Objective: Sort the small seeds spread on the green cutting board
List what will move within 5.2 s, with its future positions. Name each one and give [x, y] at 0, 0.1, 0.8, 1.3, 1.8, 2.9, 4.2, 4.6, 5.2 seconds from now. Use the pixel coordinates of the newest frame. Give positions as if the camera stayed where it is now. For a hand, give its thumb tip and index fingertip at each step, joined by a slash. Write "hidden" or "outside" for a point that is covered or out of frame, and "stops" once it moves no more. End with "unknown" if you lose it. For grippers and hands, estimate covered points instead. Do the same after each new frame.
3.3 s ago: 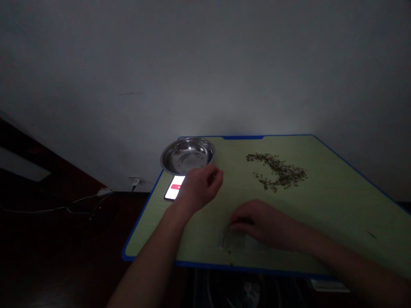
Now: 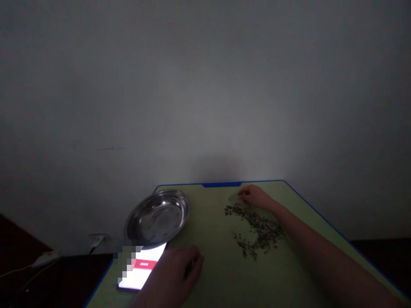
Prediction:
clear plastic protractor: [240, 201] [234, 202] [223, 207] [204, 229] [203, 224] [218, 220] [216, 231] [214, 274] [253, 254]
pile of small seeds: [258, 229] [258, 229] [258, 229] [258, 229] [258, 229] [258, 229] [241, 243] [247, 245] [238, 248]
left hand: [199, 257]/[192, 274] [198, 257]/[192, 274] [198, 256]/[191, 274] [182, 251]/[180, 269] [155, 246]/[158, 259] [170, 245]/[168, 261] [175, 245]/[173, 259] [177, 245]/[173, 261] [179, 245]/[175, 263]
right hand: [238, 197]/[237, 194] [231, 198]/[231, 195] [224, 204]/[220, 204] [202, 223]/[198, 225] [201, 219]/[198, 221] [220, 217]/[216, 219] [215, 225]/[211, 227] [208, 261]/[202, 266] [245, 249]/[242, 255]

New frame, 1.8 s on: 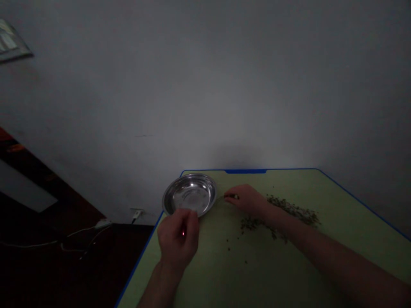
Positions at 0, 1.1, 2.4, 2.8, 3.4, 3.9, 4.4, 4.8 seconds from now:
clear plastic protractor: [229, 203] [244, 200] [241, 211] [243, 245] [283, 233] [273, 248] [286, 244] [292, 269]
pile of small seeds: [283, 217] [283, 217] [269, 222] [280, 223] [268, 226] [278, 221] [275, 223] [277, 226]
left hand: [193, 213]/[196, 224] [205, 215]/[204, 227] [209, 215]/[207, 227] [211, 215]/[208, 228] [213, 216]/[209, 230] [213, 216]/[210, 229] stops
right hand: [227, 199]/[224, 200] [247, 198]/[242, 199] [240, 205]/[236, 207] [237, 234]/[231, 238] [275, 228]/[270, 233] [265, 240]/[264, 247] [281, 233]/[283, 243] [287, 251]/[289, 264]

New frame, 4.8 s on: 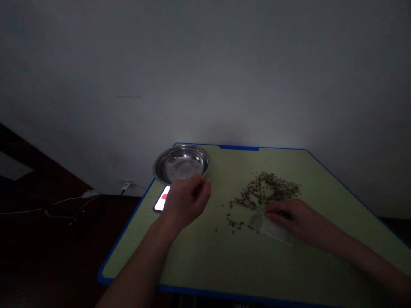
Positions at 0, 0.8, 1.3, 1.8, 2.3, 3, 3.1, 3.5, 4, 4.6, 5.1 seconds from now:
clear plastic protractor: [270, 228] [258, 227] [252, 226] [247, 221] [252, 223] [247, 220] [248, 221] [244, 220] [250, 225] [251, 236] [249, 232]
right hand: [267, 214]/[267, 224] [258, 214]/[255, 222] [252, 213]/[248, 219] [247, 209]/[243, 214] [252, 209]/[249, 214] [244, 208]/[238, 211] [245, 209]/[239, 213] [243, 207]/[238, 211] [246, 212]/[244, 220] [248, 220]/[246, 229] [248, 215]/[244, 222]

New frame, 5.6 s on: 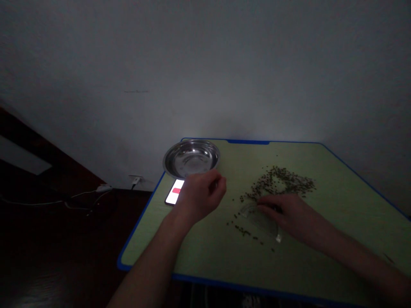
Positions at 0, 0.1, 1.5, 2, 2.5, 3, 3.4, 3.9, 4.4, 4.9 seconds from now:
clear plastic protractor: [261, 221] [259, 219] [235, 208] [236, 205] [236, 225] [276, 231] [259, 243] [246, 247] [254, 266] [261, 256]
left hand: [223, 180]/[217, 191] [223, 180]/[217, 192] [223, 180]/[216, 191] [223, 180]/[216, 192] [224, 180]/[217, 191] [223, 180]/[217, 191] [218, 183]/[212, 195] [144, 271]/[135, 303] [165, 234]/[163, 250] [168, 228]/[169, 242]
right hand: [261, 206]/[258, 214] [259, 206]/[255, 213] [235, 203]/[233, 206] [234, 199]/[232, 202] [231, 214]/[226, 219] [269, 216]/[265, 222] [257, 229]/[254, 238] [240, 234]/[237, 239] [245, 251]/[244, 257] [255, 241]/[251, 248]

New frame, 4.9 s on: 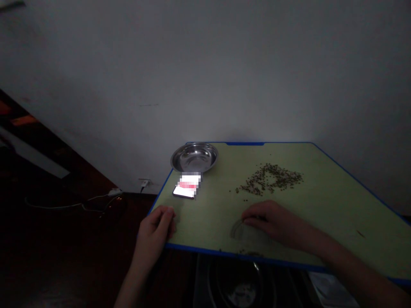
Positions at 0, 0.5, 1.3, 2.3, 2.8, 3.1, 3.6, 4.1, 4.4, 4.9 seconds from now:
clear plastic protractor: [250, 233] [252, 237] [238, 240] hidden hidden hidden [230, 197] [261, 178] [274, 158] [269, 147]
pile of small seeds: [272, 180] [272, 180] [272, 180] [272, 180] [272, 180] [272, 180] [272, 180] [267, 170] [278, 163] [278, 163]
left hand: [175, 208]/[175, 220] [175, 210]/[175, 221] [177, 166]/[177, 171] [175, 160]/[179, 161] unknown
right hand: [245, 221]/[242, 228] [247, 226]/[243, 232] [231, 224]/[227, 228] unknown

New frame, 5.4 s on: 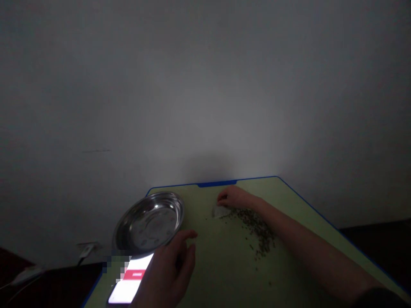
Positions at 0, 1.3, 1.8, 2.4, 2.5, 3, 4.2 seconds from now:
clear plastic protractor: [223, 210] [194, 223] [197, 227] [240, 229] [246, 224] [241, 241] [285, 275]
pile of small seeds: [256, 228] [256, 228] [256, 228] [256, 228] [256, 228] [252, 242] [261, 232]
left hand: [194, 247]/[196, 239] [162, 245]/[168, 240] [163, 246]/[170, 242] [171, 247]/[177, 243] [172, 248]/[178, 244] [176, 247]/[182, 245] [182, 248]/[187, 246]
right hand: [218, 204]/[219, 203] [190, 219]/[188, 220] [198, 226]/[193, 228] [239, 223]/[236, 223] [246, 222]/[243, 222] [241, 234]/[237, 233] [276, 257]/[274, 264]

